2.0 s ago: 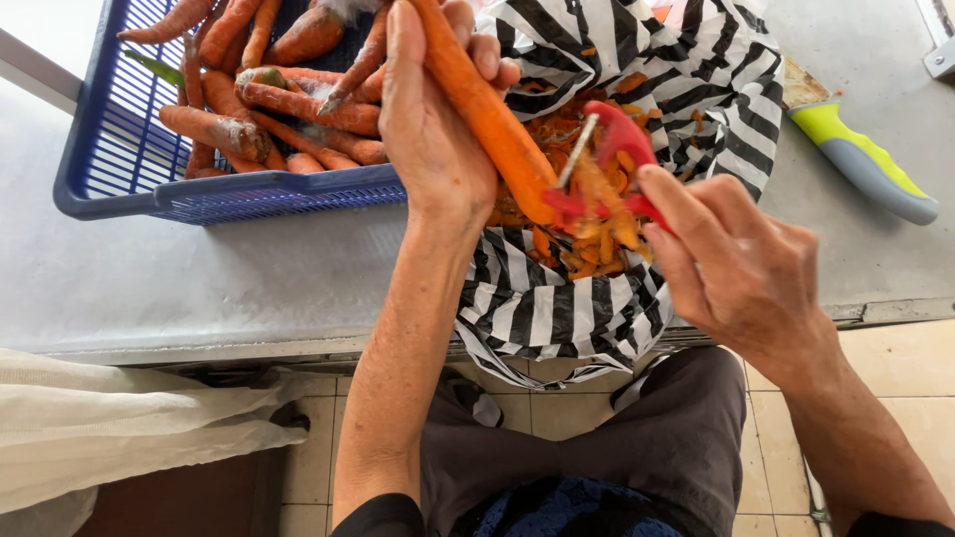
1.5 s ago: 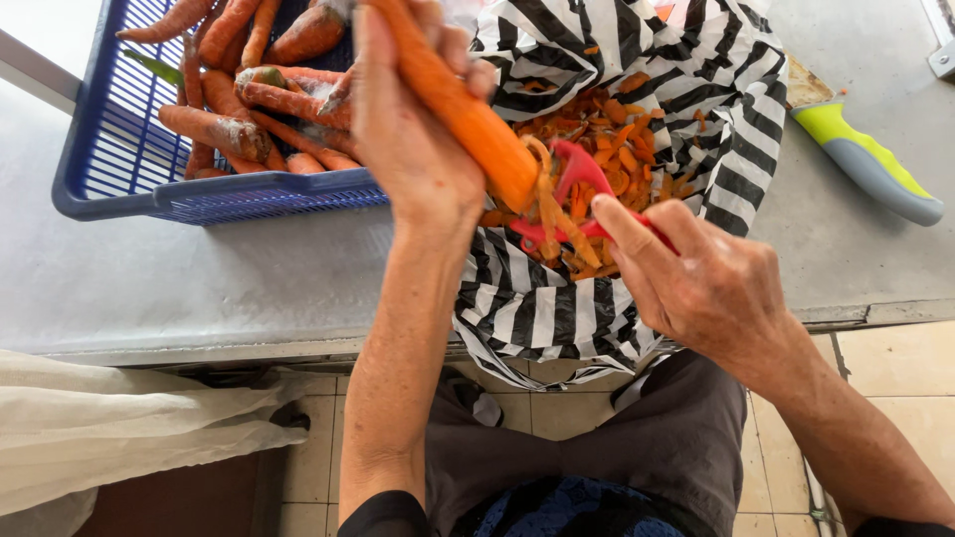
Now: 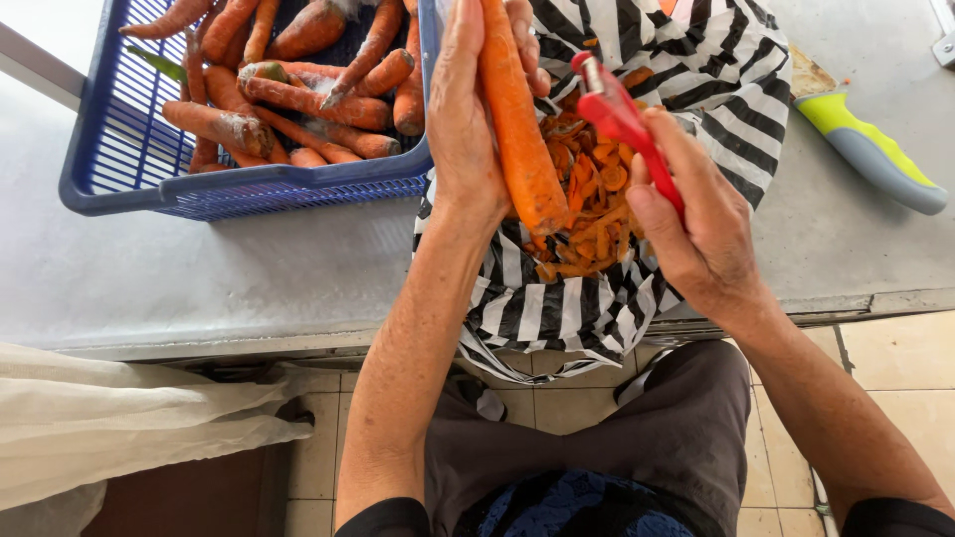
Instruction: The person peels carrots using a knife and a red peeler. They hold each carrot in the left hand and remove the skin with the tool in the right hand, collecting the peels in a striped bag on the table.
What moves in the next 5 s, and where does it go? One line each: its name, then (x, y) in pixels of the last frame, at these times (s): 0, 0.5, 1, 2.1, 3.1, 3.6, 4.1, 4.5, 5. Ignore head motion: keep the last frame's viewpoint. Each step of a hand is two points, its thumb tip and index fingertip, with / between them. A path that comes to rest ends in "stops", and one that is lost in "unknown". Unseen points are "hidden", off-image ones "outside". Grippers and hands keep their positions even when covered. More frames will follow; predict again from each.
long orange carrot: (515, 112) (498, 104) (459, 100) (537, 119) (478, 104) (469, 108) (457, 123) (465, 128) (494, 139)
red Y-shaped peeler: (627, 125) (586, 180) (599, 229) (586, 156) (624, 218) (596, 222) (650, 226) (640, 213) (639, 132)
left hand: (461, 11)/(507, 27) (442, 21)/(471, 2) (381, 24)/(419, 25) (511, 36)/(528, 2) (414, 23)/(433, 3) (393, 27)/(411, 23) (370, 26)/(412, 47) (364, 34)/(424, 66) (435, 26)/(481, 44)
right hand: (641, 189)/(655, 125) (626, 227)/(617, 174) (635, 273)/(624, 217) (625, 214)/(623, 161) (674, 267)/(665, 218) (626, 278)/(621, 231) (697, 274)/(678, 212) (679, 265)/(653, 206) (682, 190)/(678, 132)

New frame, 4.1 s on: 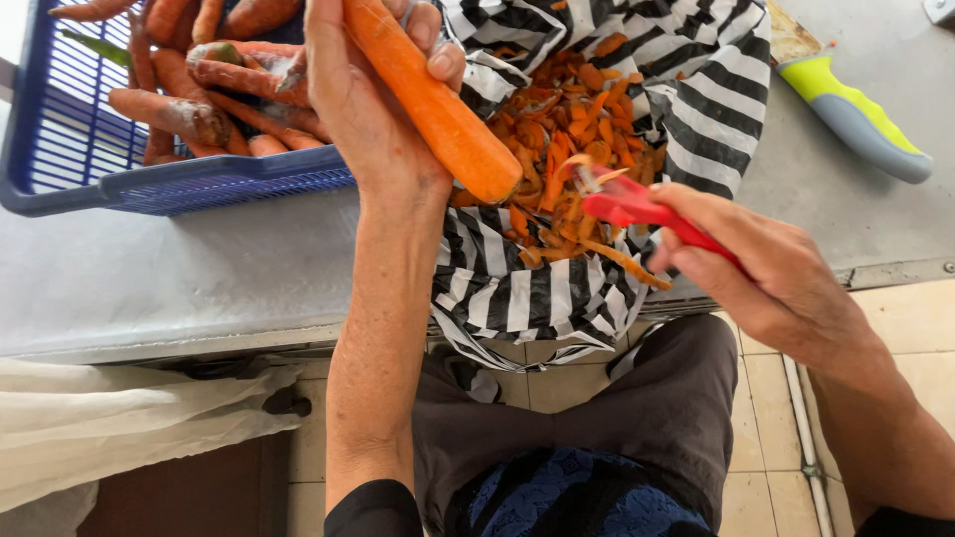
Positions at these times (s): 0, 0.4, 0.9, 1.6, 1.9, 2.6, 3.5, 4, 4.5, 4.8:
long orange carrot: (422, 98) (433, 104) (465, 116) (516, 127) (518, 106) (485, 98) (451, 79) (484, 93) (510, 103) (462, 91)
red Y-shaped peeler: (639, 206) (626, 192) (624, 102) (673, 138) (642, 127) (582, 196) (624, 204) (669, 185) (564, 136) (585, 235)
left hand: outside/(365, 12) outside/(381, 34) outside/(444, 6) (502, 18)/(561, 1) (532, 3)/(557, 13) outside outside outside outside outside
right hand: (688, 256)/(668, 189) (669, 247)/(641, 184) (671, 166)/(666, 101) (691, 196)/(698, 127) (683, 181)/(683, 113) (617, 240)/(607, 182) (659, 261)/(655, 202) (692, 230)/(678, 164) (607, 193)/(604, 135) (627, 283)/(618, 233)

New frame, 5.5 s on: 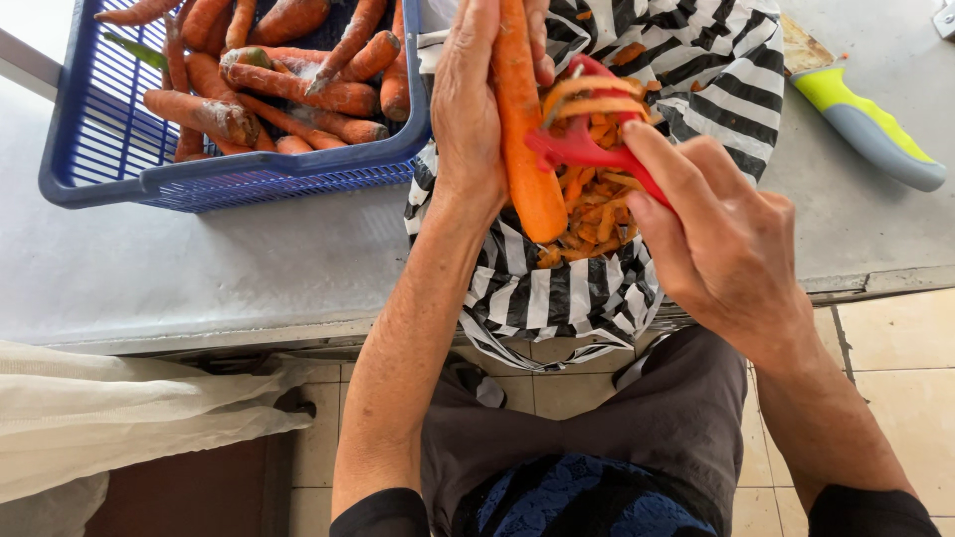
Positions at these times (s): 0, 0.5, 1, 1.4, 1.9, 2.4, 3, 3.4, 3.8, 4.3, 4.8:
long orange carrot: (521, 116) (483, 109) (499, 117) (496, 115) (490, 116) (487, 114) (511, 115) (528, 111) (535, 97) (533, 109) (507, 105)
red Y-shaped peeler: (597, 137) (596, 252) (603, 180) (590, 212) (607, 229) (609, 232) (638, 174) (661, 145) (664, 102) (667, 96) (719, 49)
left hand: (474, 7)/(522, 31) outside/(432, 5) outside/(489, 31) outside/(473, 20) outside/(461, 15) (401, 1)/(442, 10) outside outside outside (548, 8)/(586, 2) outside
right hand: (636, 189)/(636, 129) (635, 292)/(632, 246) (644, 227)/(643, 168) (630, 265)/(627, 209) (642, 264)/(645, 227) (646, 278)/(645, 237) (683, 206)/(673, 150) (700, 171)/(658, 115) (711, 117)/(658, 68) (716, 112)/(656, 73) (751, 85)/(685, 17)

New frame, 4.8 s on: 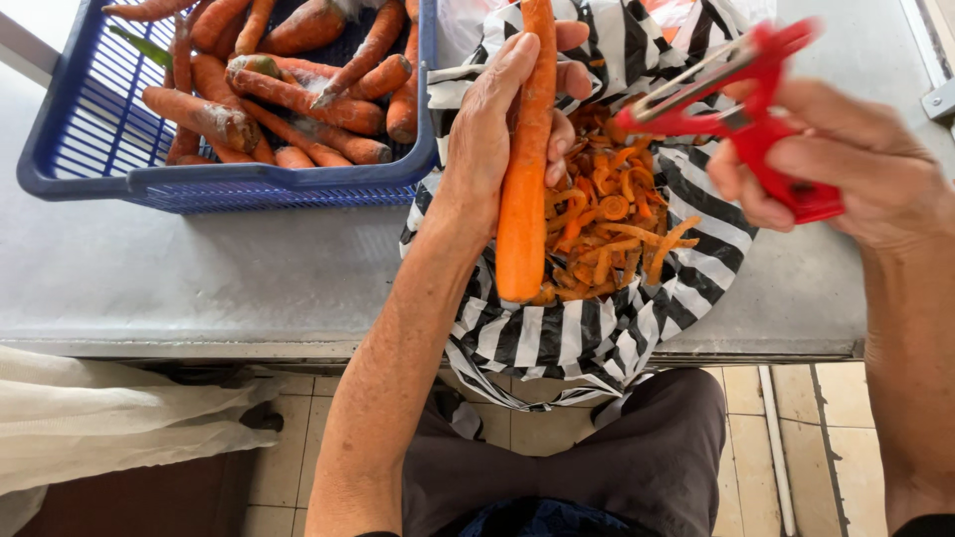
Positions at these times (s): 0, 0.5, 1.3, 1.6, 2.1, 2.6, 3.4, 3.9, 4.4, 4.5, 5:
long orange carrot: (528, 149) (503, 129) (730, 139) (689, 175) (548, 174) (538, 149) (594, 125) (547, 107) (528, 112) (551, 123) (586, 137)
red Y-shaped peeler: (743, 119) (667, 116) (873, 10) (838, 18) (710, 76) (618, 153) (641, 168) (635, 245) (669, 263) (657, 261) (640, 166)
left hand: (518, 44)/(575, 34) (447, 55)/(484, 45) (733, 236)/(752, 139) (712, 157)/(699, 69) (524, 43)/(562, 59) (495, 39)/(547, 16) outside/(608, 5) outside/(518, 14) outside/(487, 15) outside/(532, 22) (566, 9)/(604, 11)
right hand: (772, 157)/(712, 86) (661, 174)/(641, 100) (833, 35)/outside (791, 52)/outside (711, 141)/(720, 53) (654, 190)/(647, 134) (671, 224)/(681, 164) (663, 293)/(663, 244) (688, 304)/(689, 246) (695, 299)/(699, 236) (670, 216)/(674, 160)

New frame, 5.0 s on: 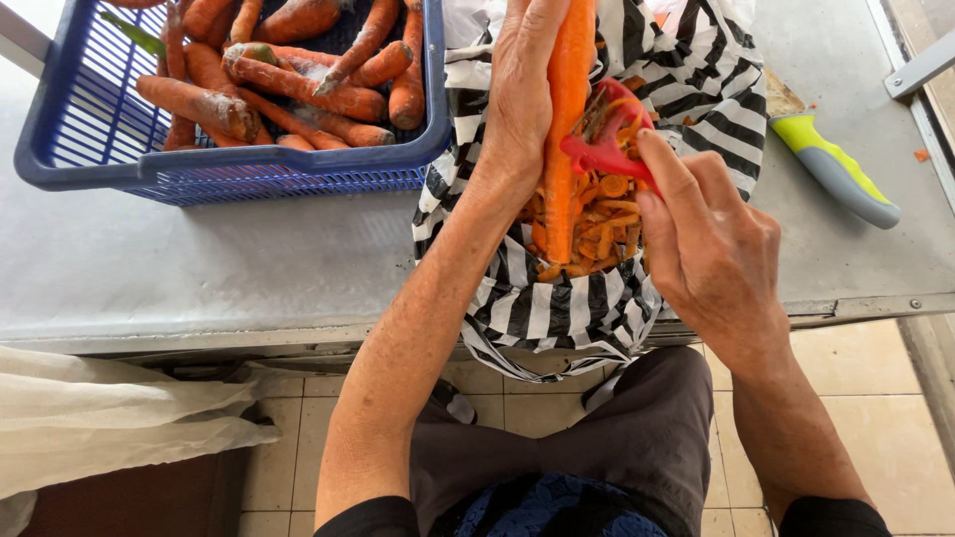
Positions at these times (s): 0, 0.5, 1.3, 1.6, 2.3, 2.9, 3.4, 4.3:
long orange carrot: (564, 119) (529, 107) (528, 113) (511, 109) (531, 118) (530, 115) (555, 116) (531, 122)
red Y-shaped peeler: (615, 143) (601, 248) (589, 213) (628, 230) (590, 202) (586, 233) (596, 231) (599, 224)
left hand: outside/(577, 2) outside/(502, 13) outside/(504, 19) outside/(485, 16) outside/(509, 30) outside/(516, 27) (531, 7)/(566, 38) (489, 7)/(515, 44)
right hand: (643, 190)/(645, 136) (629, 285)/(624, 242) (615, 252)/(617, 200) (651, 267)/(653, 221) (616, 239)/(615, 191) (613, 266)/(614, 224) (622, 262)/(619, 218) (631, 253)/(628, 210)

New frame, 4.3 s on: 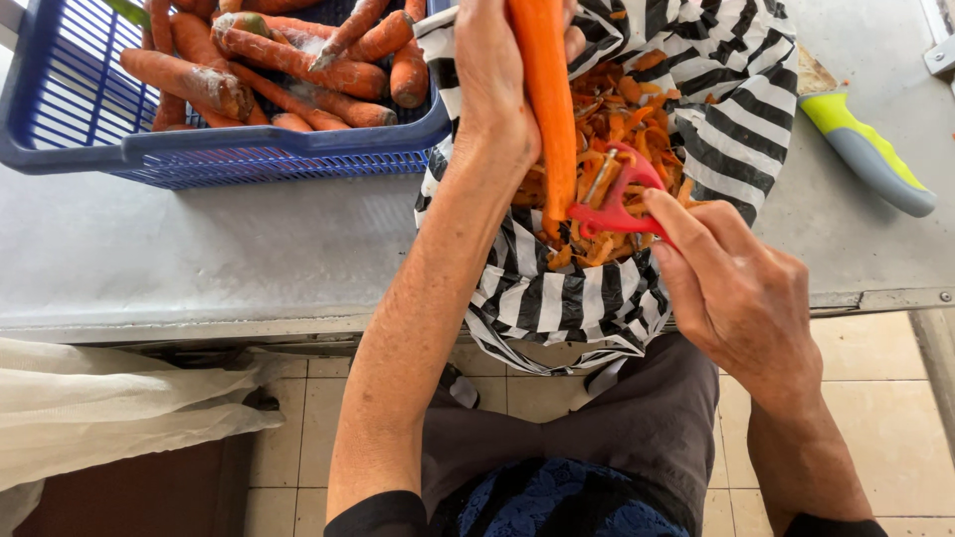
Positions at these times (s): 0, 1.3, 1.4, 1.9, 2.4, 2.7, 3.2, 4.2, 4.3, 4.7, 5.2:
long orange carrot: (551, 92) (573, 47) (556, 35) outside outside outside outside outside outside outside outside
red Y-shaped peeler: (624, 206) (629, 162) (628, 161) (634, 101) (611, 130) (627, 133) (619, 105) (639, 116) (635, 118) (630, 114) (602, 143)
left hand: outside/(535, 1) outside outside outside outside outside outside outside outside outside outside
right hand: (658, 238)/(657, 191) (652, 208)/(662, 155) (655, 212)/(663, 160) (682, 151)/(679, 92) (654, 165)/(640, 107) (666, 164)/(660, 104) (658, 146)/(654, 79) (685, 158)/(680, 98) (673, 156)/(672, 97) (668, 153)/(662, 102) (641, 176)/(629, 135)

